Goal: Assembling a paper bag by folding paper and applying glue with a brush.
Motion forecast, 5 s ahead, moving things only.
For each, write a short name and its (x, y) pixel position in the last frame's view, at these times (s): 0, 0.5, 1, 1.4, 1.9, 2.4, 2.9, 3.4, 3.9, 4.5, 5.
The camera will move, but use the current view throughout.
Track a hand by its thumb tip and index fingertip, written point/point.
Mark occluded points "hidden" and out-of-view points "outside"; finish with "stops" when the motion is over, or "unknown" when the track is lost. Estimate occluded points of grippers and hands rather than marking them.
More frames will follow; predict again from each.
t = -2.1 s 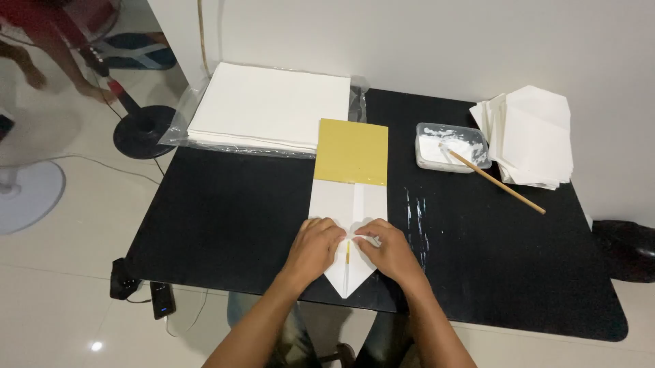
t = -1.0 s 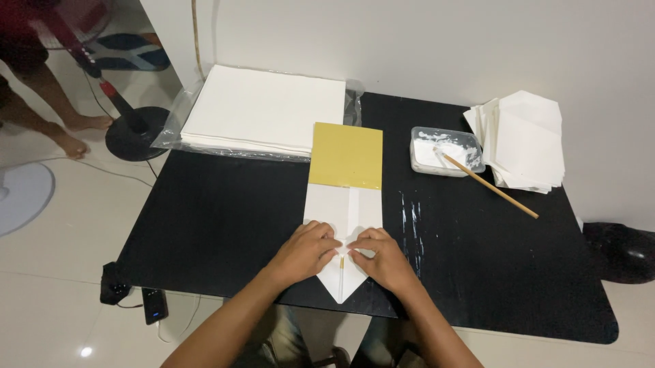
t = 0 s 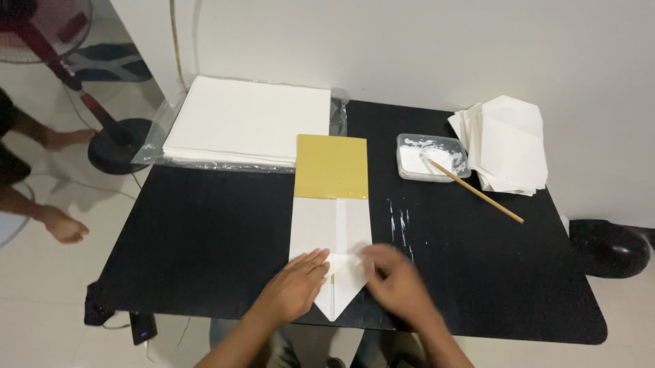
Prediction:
wooden-handled glue brush: (473, 189) (477, 188) (491, 195) (450, 231) (416, 246) (411, 242) (409, 242) (415, 240) (418, 243) (422, 250) (418, 250)
left hand: (323, 281)/(330, 265) (324, 263)/(326, 247) (320, 249)/(322, 241) stops
right hand: (366, 265)/(362, 258) (484, 184)/(476, 182) (524, 197)/(503, 196) (485, 224)/(464, 227) (430, 241)/(418, 250) (424, 239)/(411, 241) (422, 237)/(408, 242) (428, 234)/(415, 235) (434, 237)/(425, 238) (436, 242)/(424, 247) (431, 243)/(420, 244)

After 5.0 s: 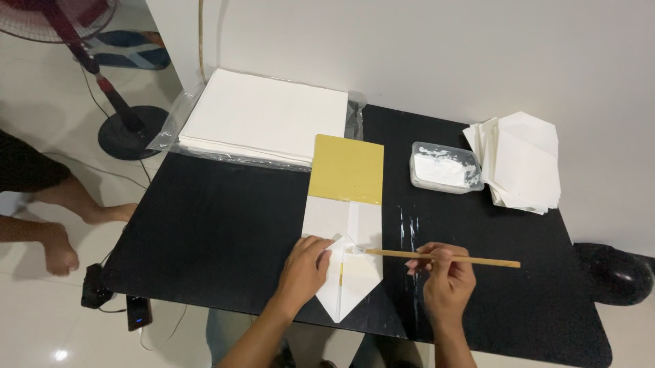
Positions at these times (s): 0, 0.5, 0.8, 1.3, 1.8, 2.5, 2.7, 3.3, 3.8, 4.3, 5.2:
wooden-handled glue brush: (433, 257) (438, 259) (436, 261) (443, 270) (447, 271) (443, 269) (433, 268) (411, 267) (419, 270) (437, 269) (417, 266)
left hand: (327, 252)/(332, 242) (328, 252)/(332, 241) (330, 249)/(333, 239) (326, 250)/(332, 240) (327, 251)/(331, 242) (326, 249)/(331, 243) (324, 253)/(325, 229) (330, 264)/(313, 220) (331, 264)/(315, 220) (332, 263)/(323, 225) (330, 263)/(325, 227)
right hand: (445, 251)/(433, 252) (452, 255)/(440, 257) (444, 256)/(433, 259) (450, 266)/(440, 265) (459, 268)/(447, 268) (457, 267)/(442, 266) (452, 267)/(441, 262) (431, 266)/(424, 266) (437, 270)/(429, 266) (458, 267)/(453, 266) (435, 264)/(430, 261)

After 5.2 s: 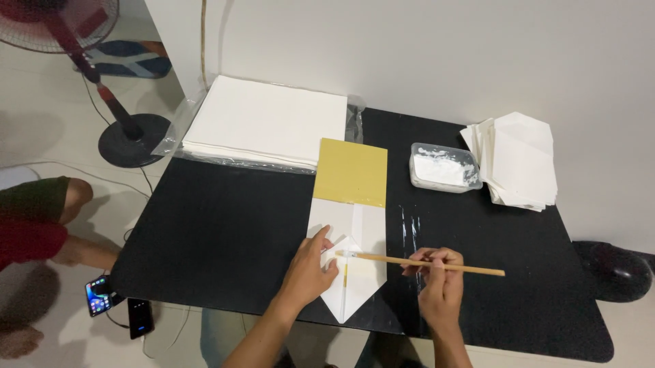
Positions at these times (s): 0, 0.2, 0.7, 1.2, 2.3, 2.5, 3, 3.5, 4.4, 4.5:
wooden-handled glue brush: (420, 263) (433, 266) (425, 266) (444, 270) (433, 264) (425, 261) (432, 261) (438, 260) (429, 266) (421, 266)
right hand: (437, 260)/(432, 257) (450, 264)/(445, 260) (442, 265)/(436, 261) (459, 269)/(454, 265) (452, 263)/(449, 261) (443, 261)/(438, 257) (449, 260)/(445, 256) (458, 259)/(454, 256) (450, 263)/(447, 262) (441, 263)/(436, 261)

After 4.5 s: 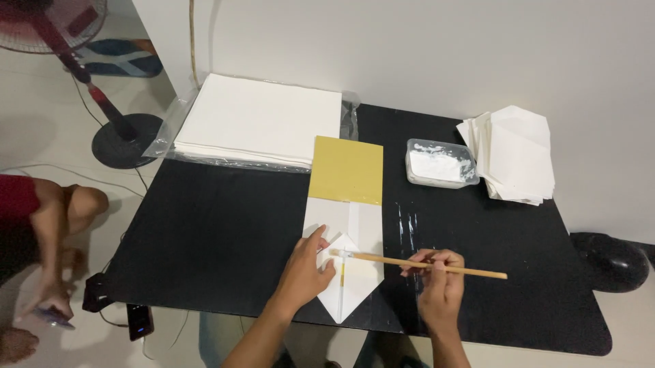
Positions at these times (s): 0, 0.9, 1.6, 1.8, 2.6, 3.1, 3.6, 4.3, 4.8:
wooden-handled glue brush: (419, 265) (437, 266) (414, 263) (415, 264) (440, 267) (444, 268) (426, 262) (471, 256) (462, 187)
right hand: (439, 262)/(433, 260) (455, 262)/(450, 259) (433, 260)/(428, 257) (433, 261)/(427, 258) (457, 265)/(456, 261) (461, 265)/(459, 261) (441, 256)/(435, 259) (483, 251)/(480, 254) (462, 190)/(459, 185)

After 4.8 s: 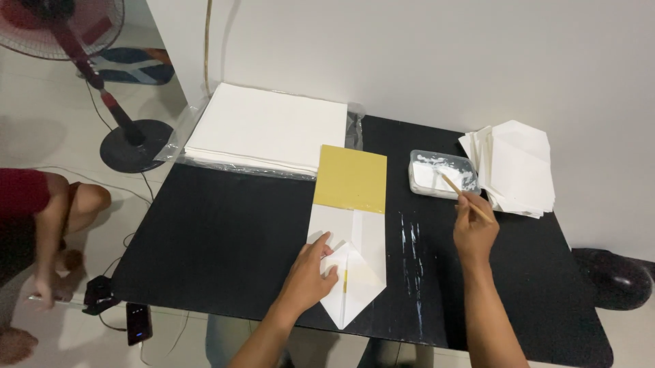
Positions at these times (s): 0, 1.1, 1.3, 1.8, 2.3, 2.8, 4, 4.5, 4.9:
white paper bag with yellow card insert: (347, 230) (348, 229) (348, 230) (347, 228) (348, 228) (348, 229) (349, 246) stops
left hand: (336, 267)/(329, 233) (332, 266)/(332, 234) (333, 268)/(339, 236) (332, 262)/(339, 235) (336, 269)/(349, 247) (338, 313)/(344, 277) (329, 337)/(350, 314) (336, 331)/(335, 331) (327, 338)/(338, 333)
right hand: (464, 199)/(461, 194) (367, 273)/(364, 249) (365, 272)/(356, 256) (354, 266)/(360, 250) (355, 267)/(354, 257) (355, 300)/(344, 277) (350, 345)/(344, 317) (349, 342)/(351, 320) (352, 342)/(343, 315)

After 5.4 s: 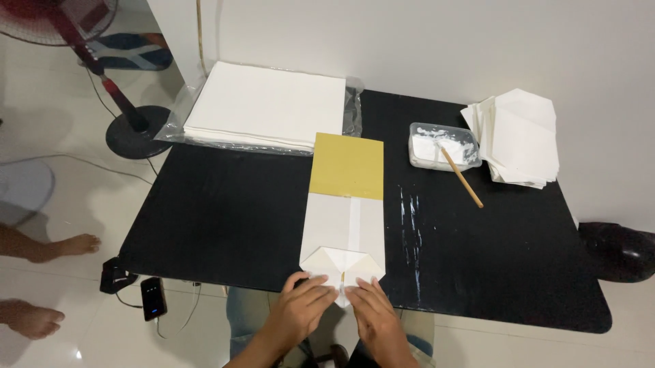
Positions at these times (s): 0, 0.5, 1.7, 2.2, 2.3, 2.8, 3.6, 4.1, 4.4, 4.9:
white paper bag with yellow card insert: (344, 216) (345, 211) (344, 202) stops
wooden-handled glue brush: (458, 174) (458, 174) (468, 176) (483, 216) (468, 225) (429, 249) (427, 246) (419, 248) (426, 248) (403, 252)
left hand: (325, 299)/(336, 295) (336, 275)/(337, 256) (335, 273)/(333, 273) (328, 289)/(327, 287) (328, 287)/(322, 286) (345, 292)/(340, 237) (346, 298)/(339, 239) (344, 298)/(339, 242) (341, 298)/(339, 241) (338, 299)/(337, 242)
right hand: (351, 306)/(345, 293) (349, 282)/(351, 266) (476, 188)/(474, 177) (544, 220)/(516, 222) (540, 228)/(512, 227) (470, 233)/(453, 239) (463, 228)/(448, 238) (455, 225)/(437, 236) (471, 228)/(451, 233) (439, 232)/(425, 238)

